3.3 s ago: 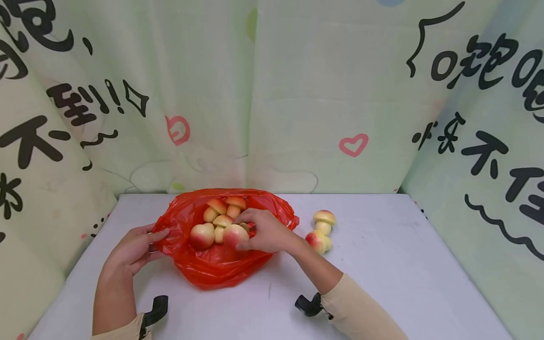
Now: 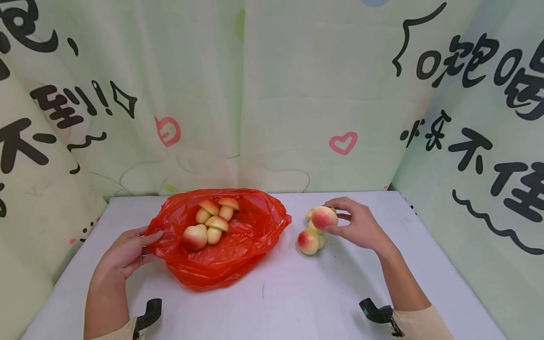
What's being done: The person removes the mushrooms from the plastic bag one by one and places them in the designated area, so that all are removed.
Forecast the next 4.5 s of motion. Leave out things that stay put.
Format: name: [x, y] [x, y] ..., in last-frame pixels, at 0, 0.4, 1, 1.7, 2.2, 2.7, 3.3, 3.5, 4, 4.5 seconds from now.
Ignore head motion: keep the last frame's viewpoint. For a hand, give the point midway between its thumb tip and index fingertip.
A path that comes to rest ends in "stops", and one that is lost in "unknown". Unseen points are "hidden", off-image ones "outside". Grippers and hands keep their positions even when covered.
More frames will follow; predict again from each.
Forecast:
toy mushroom with red and yellow cap: [324, 218] [330, 224] [334, 230] [335, 235] stops
right hand: [330, 217] [335, 222] [338, 228] [340, 230] [338, 228] [338, 225] [339, 222] [338, 221] [333, 213] [318, 207]

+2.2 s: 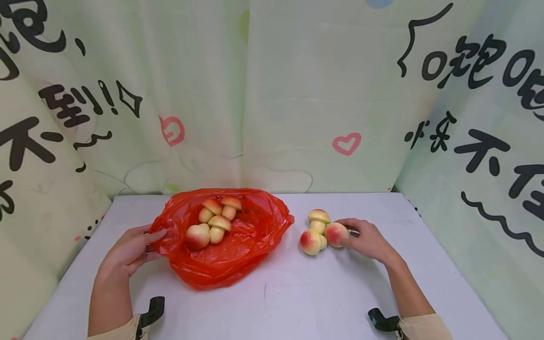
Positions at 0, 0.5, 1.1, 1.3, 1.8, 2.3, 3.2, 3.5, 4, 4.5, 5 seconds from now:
right hand: [341, 229] [341, 227] [341, 223] [341, 222] [336, 214] [321, 208] [285, 208] [277, 209] [262, 213] [248, 214] [235, 218]

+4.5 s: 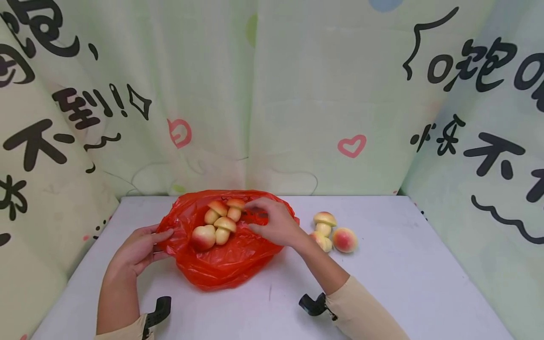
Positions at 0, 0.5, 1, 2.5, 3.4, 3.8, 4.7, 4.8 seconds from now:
right hand: [254, 216] [240, 220] [231, 223] [227, 232] [225, 231] [224, 231] [230, 227] [229, 230]

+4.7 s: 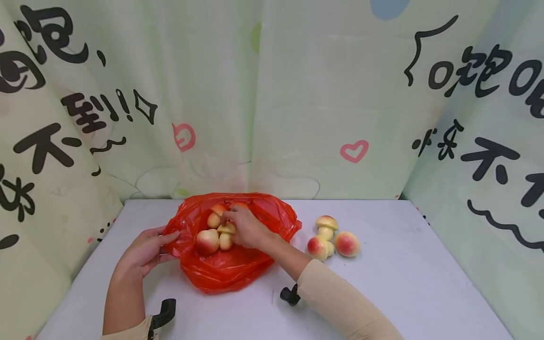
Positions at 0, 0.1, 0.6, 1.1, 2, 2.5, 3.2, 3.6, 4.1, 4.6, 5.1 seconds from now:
toy mushroom with red and yellow cap: [226, 236] [226, 236] [225, 236] [227, 237] [237, 231] [256, 232] [295, 251] [308, 260] [309, 271] stops
right hand: [233, 230] [232, 232] [228, 235] [230, 235] [240, 230] [261, 231] [299, 250] [311, 259] [310, 271] stops

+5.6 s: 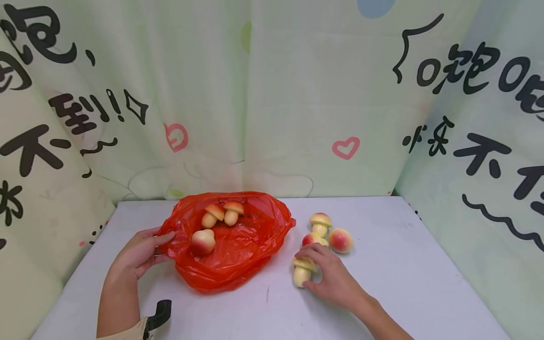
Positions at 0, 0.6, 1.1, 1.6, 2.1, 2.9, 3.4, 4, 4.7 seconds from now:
right hand: [306, 268] [294, 245] [272, 222] [255, 207] [243, 206] [242, 207] [236, 210] [238, 211] [245, 214]

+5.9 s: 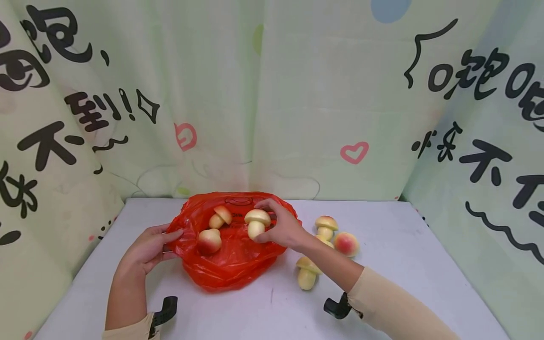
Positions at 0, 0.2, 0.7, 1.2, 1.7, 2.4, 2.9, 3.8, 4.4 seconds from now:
toy mushroom with red and yellow cap: [257, 224] [262, 225] [275, 223] [285, 231] [297, 232] [314, 239] [328, 246] [335, 264] [335, 271]
right hand: [261, 221] [266, 222] [279, 221] [290, 227] [301, 230] [319, 236] [330, 242] [337, 261] [336, 269]

